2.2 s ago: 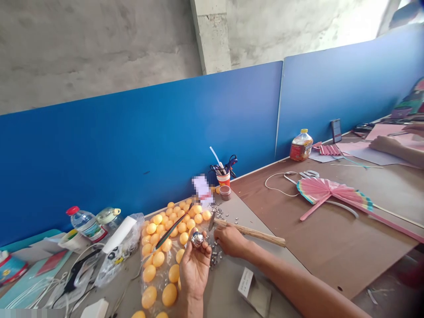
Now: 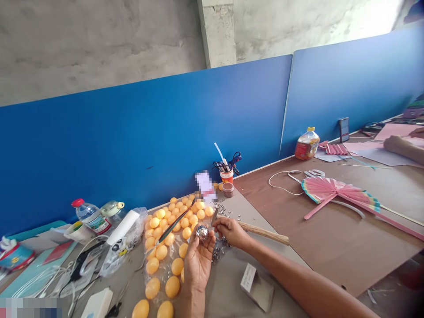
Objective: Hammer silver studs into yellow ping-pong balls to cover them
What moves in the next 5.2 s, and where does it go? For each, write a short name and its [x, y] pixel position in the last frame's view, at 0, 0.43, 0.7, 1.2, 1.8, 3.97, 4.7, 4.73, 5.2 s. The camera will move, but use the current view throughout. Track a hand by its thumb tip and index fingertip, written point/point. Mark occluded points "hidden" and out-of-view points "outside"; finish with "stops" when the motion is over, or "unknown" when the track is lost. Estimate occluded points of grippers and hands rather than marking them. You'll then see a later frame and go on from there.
left hand: [200, 236]/[198, 226] [200, 234]/[200, 234] [201, 233]/[199, 234] [203, 231]/[201, 235] [208, 233]/[206, 233] unknown
right hand: [218, 228]/[213, 229] [214, 226]/[215, 227] [214, 226]/[215, 228] [213, 233]/[213, 231] [212, 236]/[214, 235] [214, 233]/[217, 231] [223, 235]/[223, 238] stops

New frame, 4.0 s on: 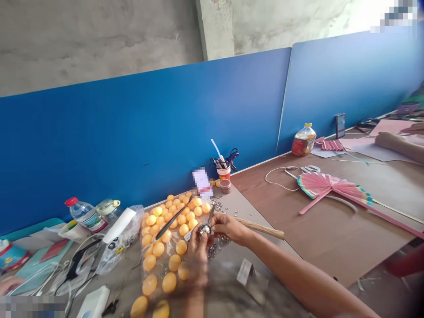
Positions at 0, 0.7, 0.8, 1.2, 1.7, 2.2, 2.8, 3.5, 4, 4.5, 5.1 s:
silver-studded ball: [205, 231] [200, 231] [200, 231] [200, 231] [201, 231] [199, 231] [196, 231] [203, 231] stops
silver stud: hidden hidden hidden hidden hidden [213, 221] [211, 221] [207, 229] hidden hidden hidden
right hand: [211, 230]/[214, 228] [220, 231]/[220, 234] [220, 232]/[220, 235] [221, 230]/[218, 233] [222, 229]/[219, 229] [214, 224]/[216, 225] [211, 223]/[213, 224] [206, 233]/[209, 232] [209, 235]/[210, 234] [210, 235]/[211, 233] [211, 225]/[213, 225]

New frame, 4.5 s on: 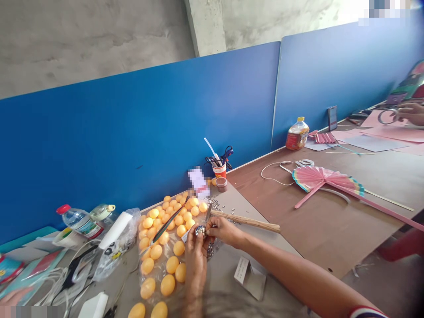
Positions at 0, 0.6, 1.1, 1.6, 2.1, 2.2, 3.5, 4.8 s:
right hand: [207, 234]/[208, 233] [207, 225]/[210, 225] [222, 230]/[219, 230] [219, 228]/[215, 228] [208, 218]/[213, 220] [207, 221]/[211, 223] [204, 234]/[207, 235] [204, 232]/[209, 233]

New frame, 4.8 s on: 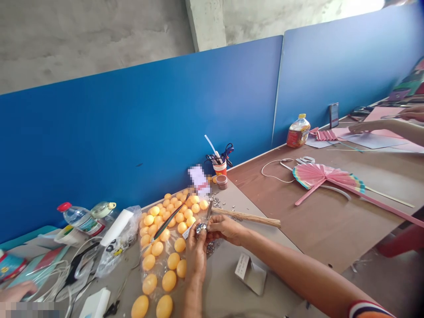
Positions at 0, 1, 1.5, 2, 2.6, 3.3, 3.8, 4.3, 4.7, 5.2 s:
left hand: [203, 228]/[198, 219] [204, 229]/[198, 221] [204, 230]/[198, 220] [197, 227]/[192, 219] [194, 228]/[193, 218] [200, 227]/[194, 219] [197, 226]/[195, 218] [199, 226]/[198, 222] [200, 227]/[199, 221] [204, 228]/[200, 222]
right hand: [205, 229]/[210, 230] [205, 230]/[210, 231] [204, 231]/[211, 231] [222, 225]/[218, 226] [221, 227]/[220, 231] [216, 219]/[217, 220] [209, 220]/[212, 219] [206, 228]/[209, 226] [206, 230]/[207, 229] [206, 231]/[209, 230]

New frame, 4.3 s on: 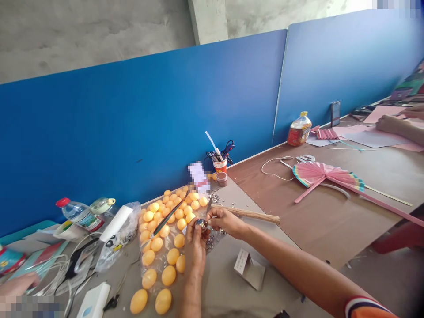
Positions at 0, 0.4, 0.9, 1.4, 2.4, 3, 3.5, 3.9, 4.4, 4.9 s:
right hand: [206, 224]/[208, 223] [205, 226]/[207, 225] [205, 227]/[209, 226] [207, 228]/[209, 227] [224, 227]/[219, 227] [222, 228]/[217, 228] [217, 221]/[214, 224] [217, 219]/[211, 221] [212, 220]/[211, 221] [211, 223]/[212, 220]

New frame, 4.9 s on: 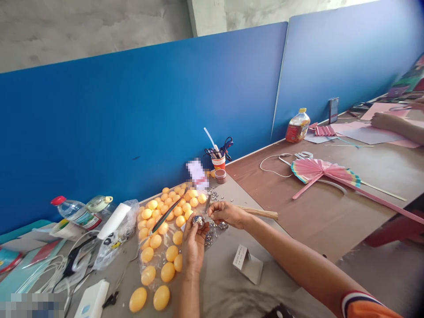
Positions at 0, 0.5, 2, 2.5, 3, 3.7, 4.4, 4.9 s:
right hand: [209, 220]/[210, 217] [208, 222]/[207, 223] [206, 225]/[208, 226] [207, 225]/[208, 225] [205, 219]/[210, 218] [221, 223]/[216, 225] [219, 220]/[216, 223] [214, 219]/[212, 219]

